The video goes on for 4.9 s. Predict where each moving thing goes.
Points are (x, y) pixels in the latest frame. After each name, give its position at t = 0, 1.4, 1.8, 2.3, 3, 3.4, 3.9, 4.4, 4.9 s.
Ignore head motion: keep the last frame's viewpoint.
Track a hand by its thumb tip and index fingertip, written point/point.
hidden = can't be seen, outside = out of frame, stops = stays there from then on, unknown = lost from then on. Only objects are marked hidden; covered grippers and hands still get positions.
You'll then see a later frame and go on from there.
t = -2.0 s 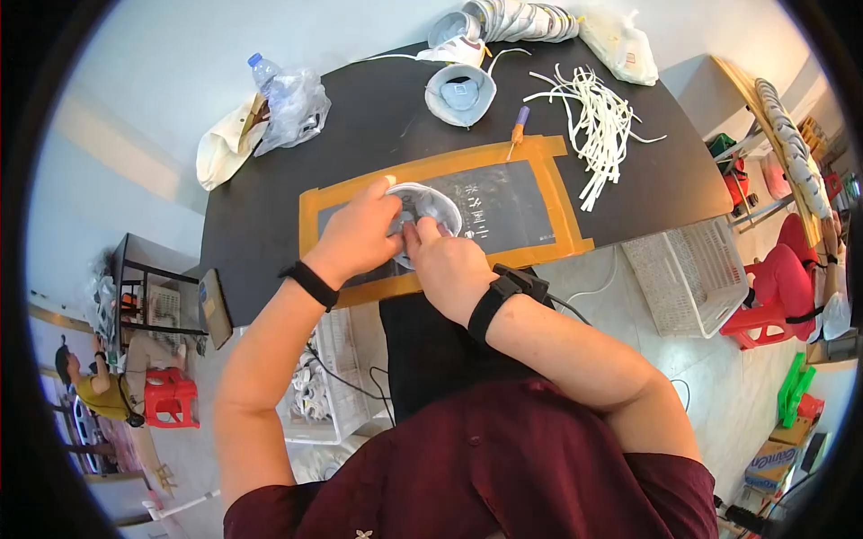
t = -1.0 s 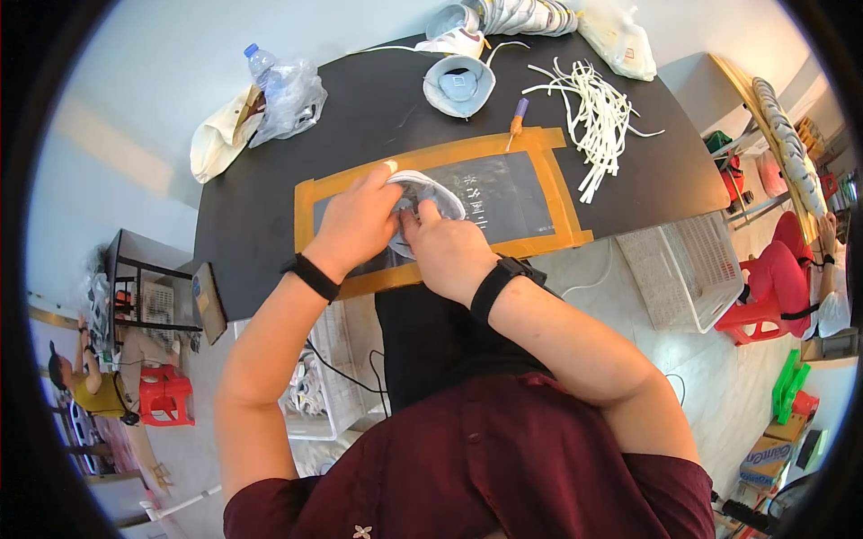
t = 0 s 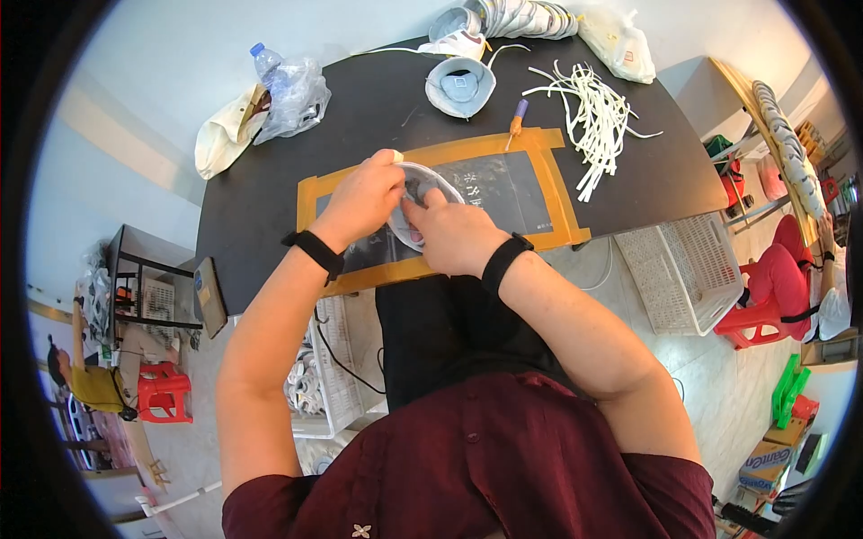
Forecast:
white and mauve shoe upper: (422, 199) (426, 195) (423, 195) (423, 194) (430, 267) (436, 300) (421, 320) (408, 332) (259, 366)
left hand: (397, 188)/(391, 191) (398, 188)/(396, 187) (393, 192)/(394, 188) (392, 196)/(395, 193) (390, 252)/(393, 253) (379, 259)/(410, 270) (397, 288)/(408, 284) (424, 368)/(395, 320) (266, 375)/(249, 370)
right hand: (418, 236)/(412, 208) (429, 237)/(410, 199) (423, 233)/(408, 206) (418, 232)/(408, 206) (476, 295)/(448, 264) (467, 301)/(455, 306) (455, 303)/(438, 321) (424, 313)/(406, 336) (424, 318)/(412, 313)

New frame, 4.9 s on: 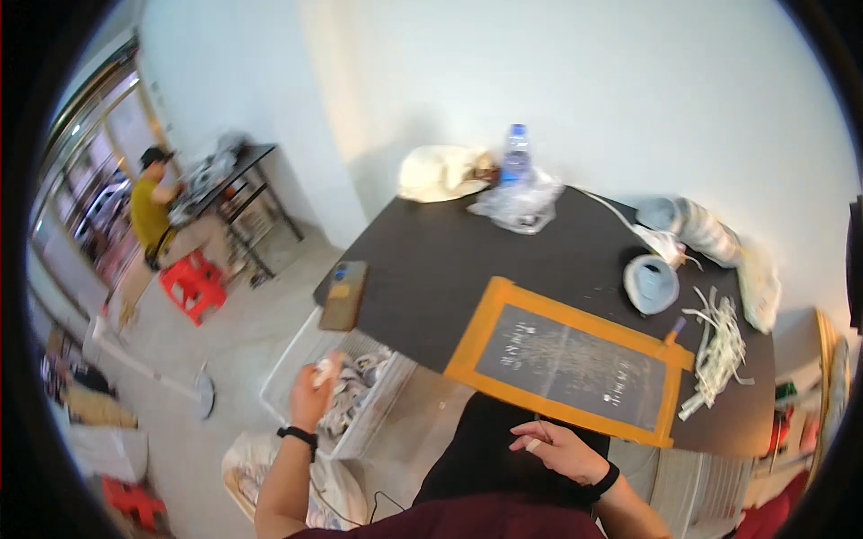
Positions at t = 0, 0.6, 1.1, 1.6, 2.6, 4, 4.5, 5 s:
white and mauve shoe upper: (651, 283) (651, 283) (654, 268) (587, 367) (554, 393) (587, 369) (564, 347) (561, 353)
left hand: (328, 382)/(314, 366) (423, 410)/(431, 388) (430, 444)/(440, 427) (540, 376)/(533, 331) (545, 405)/(548, 390) (560, 392)/(564, 382) (531, 341)/(539, 334) (531, 347)/(537, 338)
right hand: (526, 442)/(513, 432) (648, 340)/(647, 324) (651, 289)/(649, 283) (605, 373)/(595, 361) (565, 388)/(577, 343) (570, 395)/(577, 387) (682, 396)/(685, 399) (691, 356)/(693, 360)

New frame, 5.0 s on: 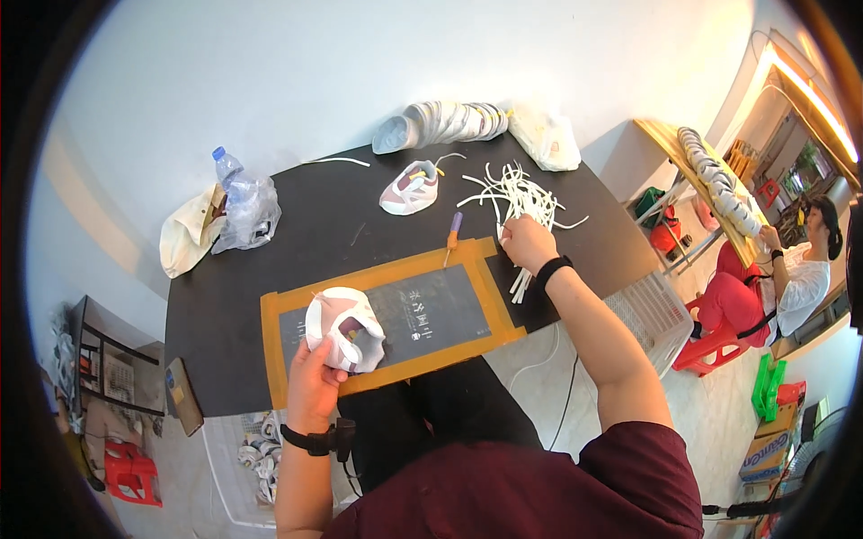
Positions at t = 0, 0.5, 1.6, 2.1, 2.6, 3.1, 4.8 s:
white shoelace: hidden (418, 284) (449, 286) (456, 283) hidden hidden hidden
left hand: (323, 338)/(327, 325) (340, 334)/(346, 323) (327, 344)/(332, 333) (330, 348)/(333, 335) (348, 352)/(346, 338) (354, 351)/(351, 340) (348, 346)/(349, 338)
right hand: (504, 238)/(511, 240) (461, 284)/(451, 279) (395, 312)/(395, 300) (394, 294)/(394, 291) (368, 339)/(366, 335) stops

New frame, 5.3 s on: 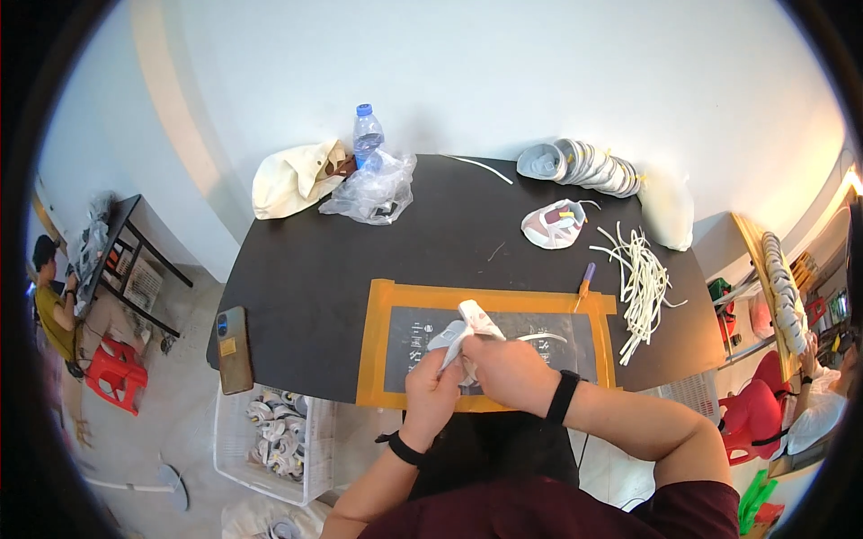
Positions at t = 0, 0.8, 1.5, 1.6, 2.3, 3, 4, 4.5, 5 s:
white and mauve shoe upper: (467, 334) (461, 333) (468, 336) (470, 339) (497, 397) (496, 384) (490, 407) (477, 394) (480, 401)
white shoelace: (531, 337) (530, 335) (487, 348) (496, 351) (494, 365) (493, 377) (508, 356) stops
green-handled lacing hook: hidden hidden hidden hidden (523, 393) (486, 403) (528, 398) (498, 398) (520, 398)
left hand: (457, 367)/(460, 355) (457, 355)/(461, 354) (453, 351)/(456, 350) (455, 353)/(456, 348) (472, 418)/(491, 413) (480, 426)/(497, 419) (466, 434)/(482, 429) (464, 428)/(482, 422) (467, 430)/(486, 423)
right hand: (478, 362)/(476, 354) (466, 362)/(462, 348) (517, 357)/(520, 351) (514, 344)/(519, 343) (509, 401)/(500, 393) (511, 410)/(507, 402) (519, 408)/(513, 399) (497, 406)/(492, 410) (513, 374)/(490, 398)

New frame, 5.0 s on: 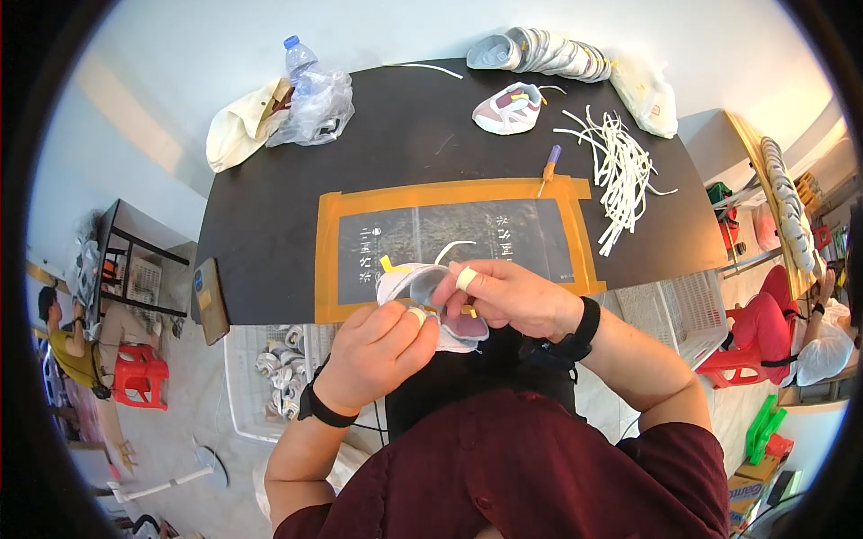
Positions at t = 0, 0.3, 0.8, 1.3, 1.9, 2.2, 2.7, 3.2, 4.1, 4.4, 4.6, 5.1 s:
white and mauve shoe upper: (426, 302) (427, 303) (425, 306) (418, 305) (433, 309) (438, 311) (415, 300) (402, 294) (412, 281) (402, 286) (401, 290) (389, 288)
white shoelace: (446, 251) (445, 253) (441, 257) (442, 256) (444, 288) (437, 302) (418, 302) (408, 315) (438, 338) (439, 328) (445, 326) (417, 296)
green-handled lacing hook: (473, 296) (489, 295) hidden hidden (485, 235) (466, 263) (486, 288) (460, 308) (463, 311) (464, 312) (423, 313) (477, 286)
left hand: (419, 337)/(432, 327) (424, 340)/(439, 326) (423, 344)/(442, 331) (416, 352)/(429, 347) (415, 360)/(429, 355) (418, 350)/(435, 337) (404, 346)/(418, 332) (407, 347)/(420, 345) (392, 329)/(396, 305) (390, 310)/(395, 302) (388, 308)/(395, 301) (357, 289)/(370, 276)
right hand: (457, 267)/(440, 299) (468, 258)/(456, 304) (455, 302)/(454, 309) (447, 330)/(439, 320) (461, 246)/(455, 248) (442, 266)/(437, 266) (455, 307)/(455, 291) (430, 325)/(430, 309) (497, 285)/(479, 281) (440, 316)/(419, 291) (429, 325)/(426, 308) (451, 301)/(443, 294)

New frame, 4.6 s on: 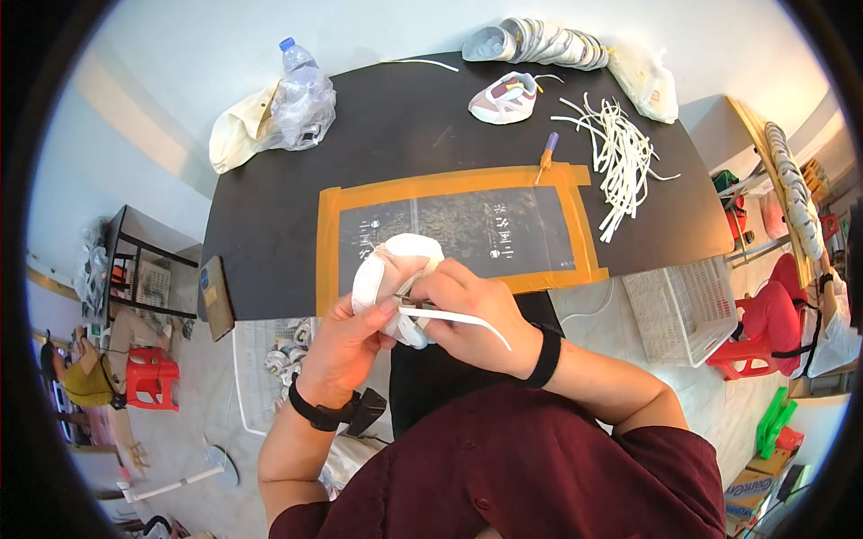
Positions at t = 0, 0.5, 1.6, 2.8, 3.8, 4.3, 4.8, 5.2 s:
white and mauve shoe upper: (398, 280) (386, 279) (410, 287) (435, 306) (441, 322) (427, 309) (417, 306) (416, 306)
white shoelace: (442, 315) (414, 286) (434, 315) (457, 325) (465, 338) (448, 326) (429, 325) (423, 329)
green-handled lacing hook: (419, 303) (474, 275) (477, 299) (478, 302) (475, 308) (488, 291) (503, 291) (535, 269)
left hand: (385, 299)/(392, 292) (355, 281)/(368, 268) (408, 313)/(408, 294) (423, 312)/(434, 298) (429, 321)/(438, 304) (408, 313)/(418, 301) (386, 314)/(391, 287) (384, 317)/(390, 298)
right hand: (426, 315)/(422, 297) (447, 290)/(440, 284) (462, 301)/(449, 291) (467, 317)/(455, 307) (455, 326)/(458, 319) (466, 309)/(468, 306) (477, 304)/(476, 307) (510, 280)/(506, 280)

